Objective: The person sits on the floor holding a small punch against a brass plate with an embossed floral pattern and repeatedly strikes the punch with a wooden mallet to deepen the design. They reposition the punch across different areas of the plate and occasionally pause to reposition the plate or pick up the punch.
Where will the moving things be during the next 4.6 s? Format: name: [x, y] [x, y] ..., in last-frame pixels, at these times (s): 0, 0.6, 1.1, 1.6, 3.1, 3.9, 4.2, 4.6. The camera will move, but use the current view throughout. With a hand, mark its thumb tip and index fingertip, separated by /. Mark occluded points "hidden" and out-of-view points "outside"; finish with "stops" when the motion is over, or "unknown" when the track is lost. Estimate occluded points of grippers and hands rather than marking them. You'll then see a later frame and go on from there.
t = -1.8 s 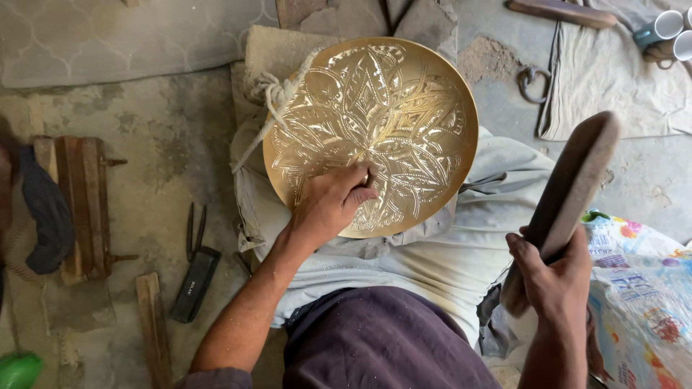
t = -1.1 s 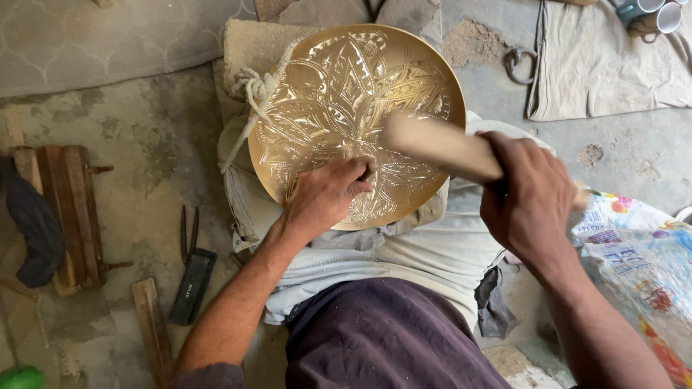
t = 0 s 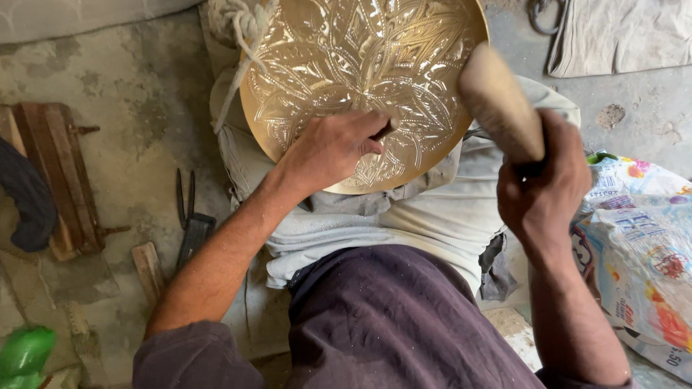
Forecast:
long wooden mallet stick: [521, 138] [514, 151] [506, 162] [530, 118] [489, 149] [498, 139] [490, 152] [496, 171]
small metal punch: [384, 130] [391, 126] [401, 134] [387, 115] [409, 123] [380, 128] [384, 126] [335, 107]
left hand: [388, 148]/[392, 121] [385, 142]/[396, 116] [389, 139]/[401, 129] [389, 134]/[387, 108] [392, 121]/[411, 118] [373, 141]/[386, 123] [365, 132]/[386, 120] [344, 130]/[340, 121]
right hand: [518, 156]/[536, 123] [498, 165]/[505, 136] [482, 180]/[503, 154] [503, 147]/[523, 108] [496, 161]/[511, 128] [470, 162]/[488, 129] [472, 168]/[490, 131] [476, 185]/[497, 157]

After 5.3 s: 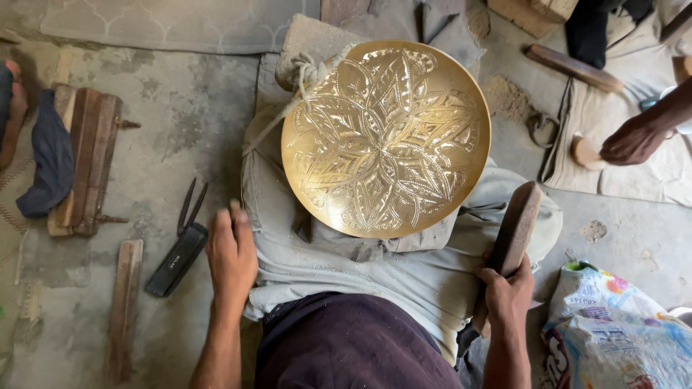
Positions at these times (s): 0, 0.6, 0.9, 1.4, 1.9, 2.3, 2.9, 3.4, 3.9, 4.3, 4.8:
long wooden mallet stick: [506, 257] [484, 320] [479, 321] [479, 329] [464, 294] [445, 299] [432, 290] [449, 300] [465, 329] [439, 350] [433, 335]
small metal punch: [235, 213] [213, 222] [228, 292] [298, 279] [339, 267] [341, 278] [344, 280] [350, 275] [371, 280] [384, 296] [391, 294]
left hand: [246, 210]/[241, 205] [235, 237]/[222, 229] [238, 293]/[235, 287] [315, 292]/[309, 274] [348, 281]/[339, 265] [349, 288]/[341, 276] [351, 293]/[343, 280] [355, 291]/[350, 275] [362, 283]/[375, 277] [377, 283]/[386, 293] [377, 280]/[395, 292]
right hand: [482, 268]/[496, 253] [459, 326]/[472, 311] [455, 325]/[470, 309] [455, 331]/[471, 317] [459, 302]/[471, 276] [447, 303]/[437, 275] [438, 302]/[439, 273] [437, 309]/[445, 280] [443, 336]/[463, 313] [418, 354]/[452, 336] [416, 342]/[460, 326]

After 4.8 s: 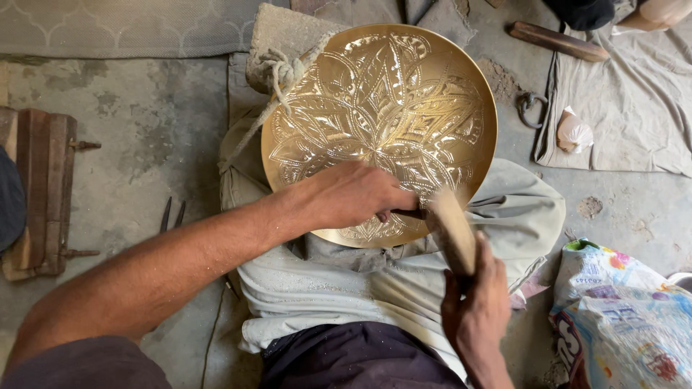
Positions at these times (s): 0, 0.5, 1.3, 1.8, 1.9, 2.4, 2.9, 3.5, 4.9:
long wooden mallet stick: [465, 259] [537, 206] [496, 213] [480, 232] [512, 224] [488, 227] [490, 229] [496, 215] [536, 196]
small metal punch: [412, 213] [361, 156] [399, 178] [406, 190] [401, 180] [409, 184] [409, 183] [411, 175] [422, 156]
left hand: [393, 198]/[416, 210] [377, 175]/[367, 163] [383, 182]/[403, 172] [381, 181]/[401, 185] [389, 185]/[398, 181] [395, 191]/[406, 181] [379, 176]/[414, 177] [392, 176]/[419, 165] [398, 151]/[427, 149]
right hand: [445, 271]/[498, 242] [504, 233]/[550, 183] [506, 226]/[523, 175] [486, 249]/[501, 207] [488, 246]/[522, 207] [490, 243]/[526, 201] [488, 244]/[510, 208] [493, 235]/[517, 194] [496, 209]/[535, 176]

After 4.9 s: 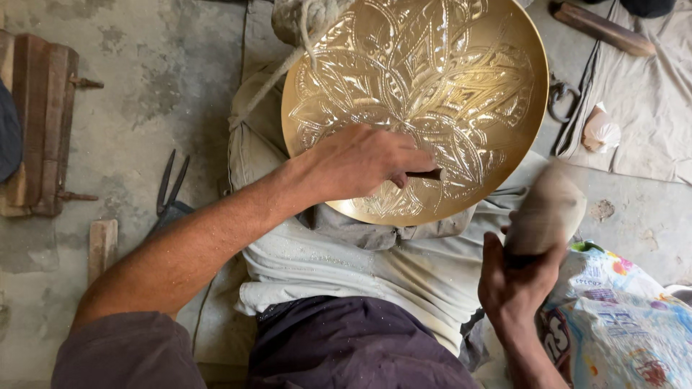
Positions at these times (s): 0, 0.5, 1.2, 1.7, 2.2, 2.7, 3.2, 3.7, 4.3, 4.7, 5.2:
long wooden mallet stick: [535, 236] [587, 187] [579, 192] [670, 60] [666, 90] [576, 194] [535, 235] [507, 281] stops
small metal punch: [425, 174] [424, 150] [405, 92] [398, 96] [424, 100] [452, 132] [449, 143] [270, 115] [231, 116] [205, 117] [274, 152]
embossed brass plate: [414, 105] [414, 105] [414, 105] [414, 105] [414, 105] [414, 105] [414, 105] [410, 105] [420, 105] [429, 120] [428, 120]
knotted white rope: [306, 19] [306, 19] [306, 19] [306, 19] [306, 19] [306, 19] hidden hidden outside [324, 106] [308, 84]
left hand: [402, 165]/[432, 168] [411, 154]/[433, 146] [419, 116]/[419, 97] [413, 115]/[396, 100] [428, 117]/[426, 98] [415, 127]/[455, 131] [435, 136]/[456, 137] [290, 115]/[285, 81] outside [230, 117]/[206, 105] [314, 162]/[303, 146]
right hand: [493, 236]/[538, 211] [524, 206]/[582, 173] [539, 217]/[588, 172] [604, 110]/[666, 48] [615, 115]/[610, 67] [543, 214]/[572, 168] [504, 248]/[536, 213] [538, 147]/[548, 127] [563, 95]/[555, 94] [559, 124]/[550, 126] [518, 222]/[543, 210]

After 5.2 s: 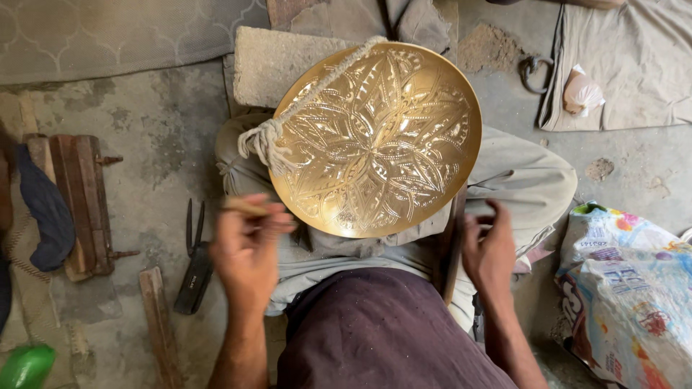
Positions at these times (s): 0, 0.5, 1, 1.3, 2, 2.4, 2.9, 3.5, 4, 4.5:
long wooden mallet stick: [451, 249] [519, 205] [468, 161] [475, 159] [482, 172] [491, 220] [474, 260] [499, 232] [497, 199] [489, 195]
small metal punch: [247, 207] [361, 181] [357, 181] [357, 184] [364, 188] [383, 198] [407, 223] [387, 202] [372, 195] [379, 199]
left hand: [277, 207]/[267, 197] [374, 189]/[363, 172] [372, 191]/[362, 185] [373, 192]/[363, 187] [379, 201]/[365, 194] [386, 210]/[387, 191] [392, 215]/[410, 219] [377, 207]/[391, 197] [381, 211]/[371, 193] [384, 214]/[377, 200]
right hand: [468, 211]/[491, 195] [486, 217]/[507, 210] [478, 164]/[469, 131] [481, 166]/[472, 137] [484, 178]/[484, 146] [492, 224]/[493, 191] [466, 273]/[488, 249] [475, 241]/[497, 208] [501, 211]/[506, 176] [489, 198]/[498, 166]

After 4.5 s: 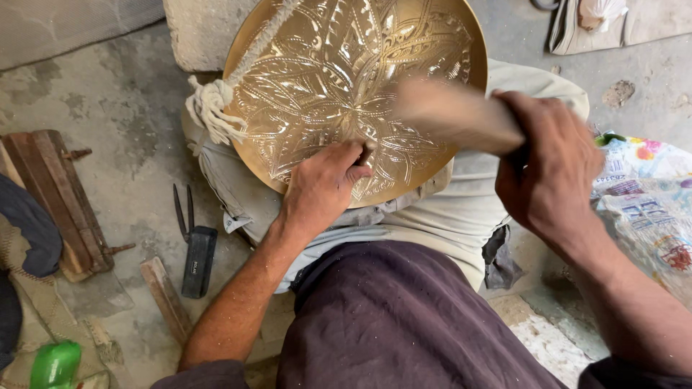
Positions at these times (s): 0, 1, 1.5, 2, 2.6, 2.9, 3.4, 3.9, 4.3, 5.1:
long wooden mallet stick: [500, 130] [513, 133] [499, 139] [499, 148] [516, 135] [502, 133] [506, 125] [510, 113] [515, 136] [451, 256]
small metal punch: [364, 152] [367, 151] [368, 152] [367, 158] [365, 155] [371, 155] [366, 152] [359, 153] [357, 154] [211, 172]
embossed brass plate: [355, 89] [355, 89] [355, 89] [355, 89] [355, 89] [355, 89] [355, 89] [355, 89] [355, 89] [358, 106]
left hand: [373, 170]/[362, 154] [373, 169]/[365, 149] [376, 170]/[369, 149] [376, 172]/[368, 152] [376, 170]/[364, 149] [376, 173]/[365, 156] [377, 172]/[365, 152] [375, 172]/[358, 157] [376, 169]/[358, 157] [225, 150]/[209, 129]
right hand: [498, 134]/[508, 91] [516, 134]/[499, 97] [505, 154]/[514, 110] [501, 136]/[489, 108] [511, 132]/[496, 97] [508, 144]/[512, 102] [510, 135]/[516, 88] [511, 128]/[523, 87] [520, 139]/[504, 96] [449, 146]/[458, 152]

